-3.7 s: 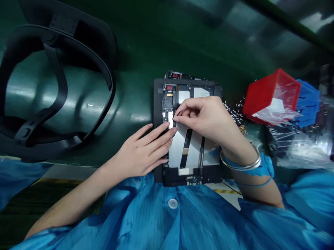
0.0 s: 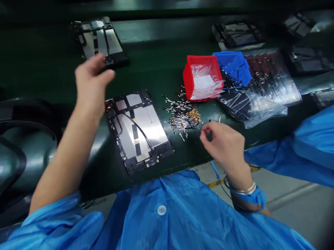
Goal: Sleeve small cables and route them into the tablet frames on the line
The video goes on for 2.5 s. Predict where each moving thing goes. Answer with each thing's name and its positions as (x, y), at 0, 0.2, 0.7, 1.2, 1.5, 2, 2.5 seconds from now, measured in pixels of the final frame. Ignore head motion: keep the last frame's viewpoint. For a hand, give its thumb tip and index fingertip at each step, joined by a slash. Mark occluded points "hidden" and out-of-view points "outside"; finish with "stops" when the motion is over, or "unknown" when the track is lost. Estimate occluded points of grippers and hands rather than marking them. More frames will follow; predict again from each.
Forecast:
small thin black cable: hidden (176, 131) (165, 121) (162, 114) (157, 118) (155, 108) (109, 130)
left hand: (111, 68)/(108, 53) (163, 121)/(166, 125) (162, 127)/(171, 128) (160, 121)/(164, 125) (159, 122)/(165, 127) (155, 117)/(161, 123) (80, 149)/(92, 141)
right hand: (202, 130)/(199, 133) (189, 128)/(186, 133) (168, 123)/(164, 124) (174, 110)/(169, 114) (160, 118)/(157, 121) (197, 81)/(190, 74) (114, 126)/(112, 126)

